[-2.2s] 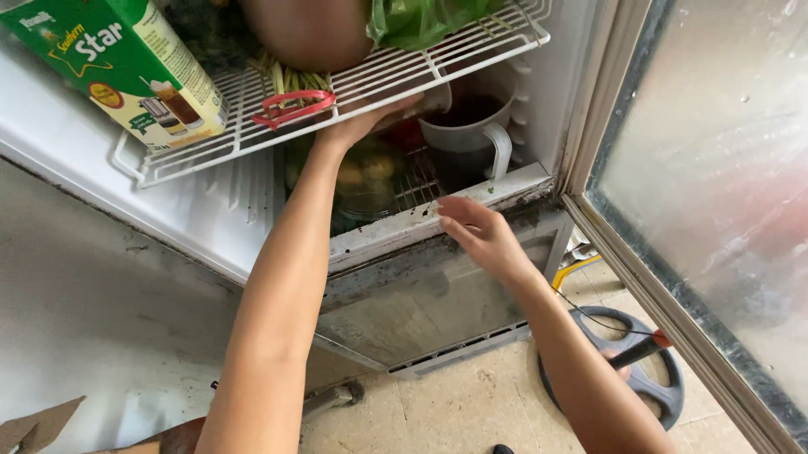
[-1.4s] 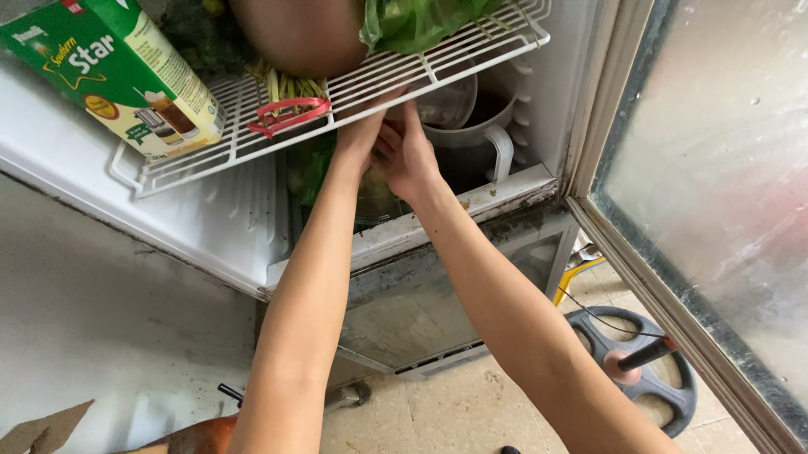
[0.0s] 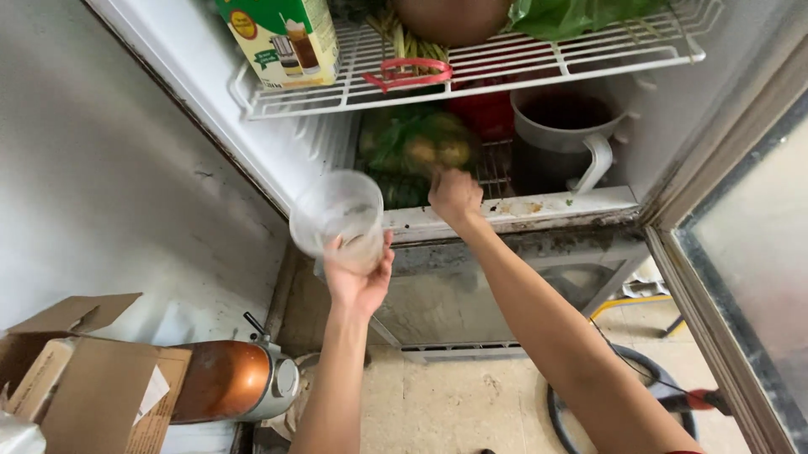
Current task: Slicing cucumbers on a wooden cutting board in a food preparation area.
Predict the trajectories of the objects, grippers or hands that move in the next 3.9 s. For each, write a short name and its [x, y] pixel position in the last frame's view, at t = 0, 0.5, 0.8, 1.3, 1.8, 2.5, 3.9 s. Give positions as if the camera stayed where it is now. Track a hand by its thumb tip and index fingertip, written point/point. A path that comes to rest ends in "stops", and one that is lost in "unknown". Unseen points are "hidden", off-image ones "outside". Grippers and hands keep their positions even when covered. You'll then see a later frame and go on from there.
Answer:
clear plastic cup with lid: [341, 224] [420, 315] [399, 373] outside outside outside outside
glass refrigerator door: [751, 277] [751, 277] outside outside outside hidden hidden
left hand: [337, 233]/[375, 231] [410, 313]/[445, 319] [388, 366]/[420, 390] outside outside outside outside
right hand: [428, 187]/[437, 178] [656, 344]/[667, 338] outside outside outside unknown

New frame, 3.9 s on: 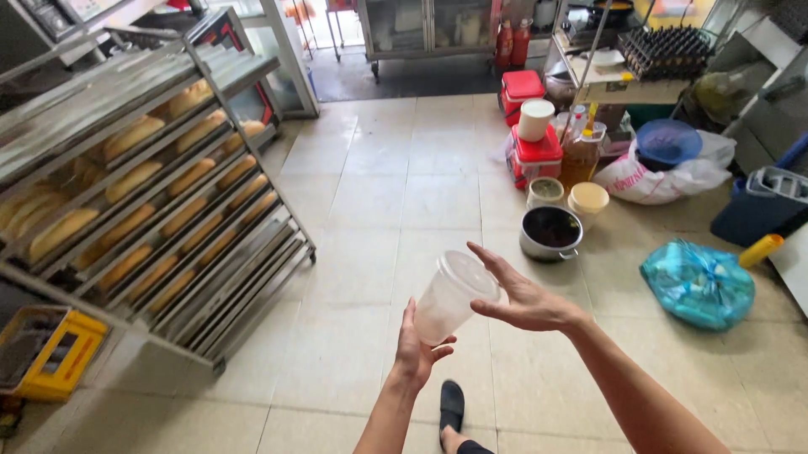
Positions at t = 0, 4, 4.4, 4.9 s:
black frying pan with egg: hidden outside outside [658, 31]
left hand: [413, 299]/[444, 305] outside outside [522, 13]/[521, 19]

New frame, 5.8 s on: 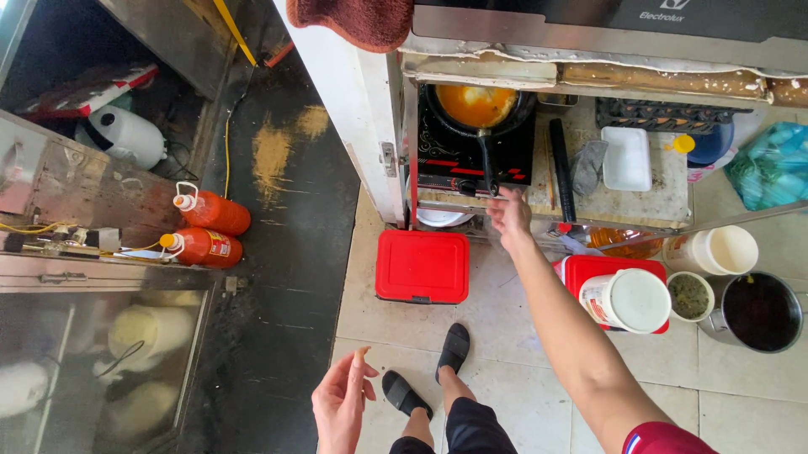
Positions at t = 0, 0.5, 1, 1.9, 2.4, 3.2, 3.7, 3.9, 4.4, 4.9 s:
metal tongs: hidden hidden hidden outside outside outside outside [11, 30] [306, 306] [542, 192]
left hand: [359, 357]/[366, 350] [157, 397]/[135, 372] outside outside [98, 215]/[54, 202] [71, 127]/[64, 117] [76, 60]/[96, 54] [125, 105]/[160, 119] [258, 261]/[302, 246] [419, 369]/[404, 329]
right hand: [511, 191]/[498, 194] [354, 233]/[347, 233] [153, 225]/[149, 225] outside outside outside [247, 57]/[245, 71] [254, 141]/[254, 142] [398, 320]/[396, 302] [550, 221]/[561, 212]

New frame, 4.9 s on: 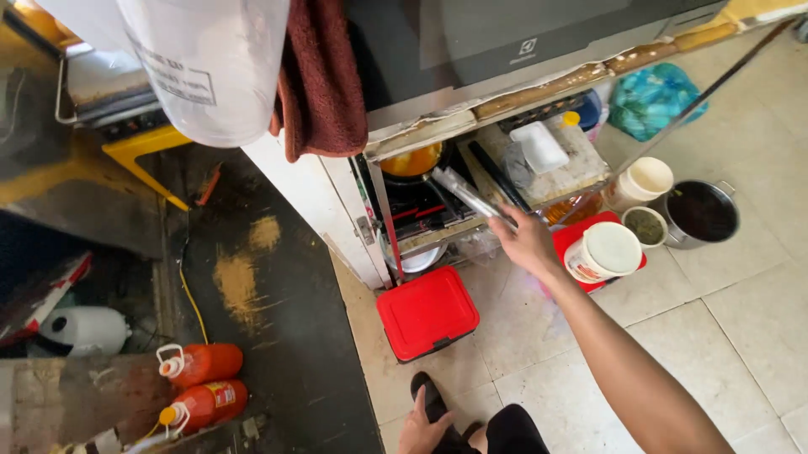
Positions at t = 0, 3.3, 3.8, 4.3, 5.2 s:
metal tongs: [471, 198] [460, 125] [451, 139] [442, 229] hidden
right hand: [489, 218]/[494, 206] [460, 140]/[458, 122] [462, 156]/[460, 136] [465, 229]/[456, 242] outside

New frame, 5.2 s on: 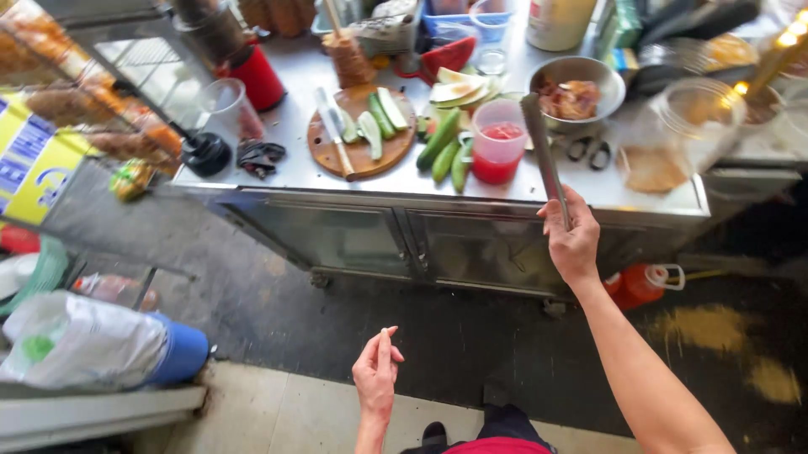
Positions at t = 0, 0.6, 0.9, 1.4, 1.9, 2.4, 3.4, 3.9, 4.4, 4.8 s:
metal tongs: [545, 158] [503, 171] [596, 182] [571, 137] [556, 111] [538, 80] hidden hidden hidden hidden
knife with wooden handle: [333, 130] [333, 130] [333, 130] [333, 130] [359, 93] [395, 102] [367, 113] [405, 105] [377, 114] [375, 122]
cucumber half: [347, 126] [347, 126] [347, 126] [347, 126] [347, 126] [362, 95] [336, 103] [335, 104] [335, 104] [336, 97]
small green cucumber end: hidden hidden hidden hidden [359, 63] [359, 63] [359, 63] [341, 47] outside outside
left hand: [391, 337]/[401, 328] [377, 351]/[383, 340] [390, 279]/[397, 271] [368, 165]/[374, 162] [336, 116]/[343, 121] [374, 105]/[352, 89] [350, 118]/[345, 104] [383, 103]/[387, 84] [326, 82]/[323, 78] [352, 115]/[351, 104]
right hand: [550, 201]/[551, 186] [527, 209]/[524, 191] [603, 216]/[617, 199] [582, 175]/[595, 158] [360, 127]/[365, 102] [390, 126]/[400, 110] [364, 127]/[375, 118] [395, 126]/[409, 121] [375, 128]/[388, 122] [366, 139]/[379, 130]

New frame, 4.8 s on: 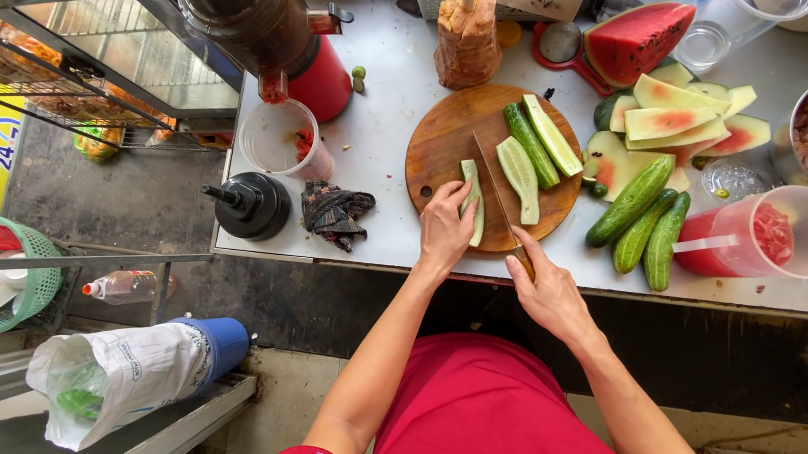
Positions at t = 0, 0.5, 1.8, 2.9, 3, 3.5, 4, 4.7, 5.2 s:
knife with wooden handle: [500, 202] [477, 187] [470, 202] [470, 182] [472, 182] [467, 199] [469, 175] [471, 198] [467, 178]
cucumber half: [473, 202] [471, 194] [459, 190] [456, 190] [453, 186] [459, 199] [457, 188] [461, 192] [456, 187]
left hand: [475, 201]/[470, 179] [468, 201]/[464, 168] [455, 205]/[451, 172] [455, 205]/[449, 177] stops
right hand: [513, 260]/[520, 231] [500, 248]/[502, 225] [491, 262]/[491, 237] [486, 242]/[486, 221] [491, 244]/[492, 221] [486, 255]/[485, 234] [492, 239]/[492, 218] [490, 253]/[489, 230] [492, 240]/[493, 220]

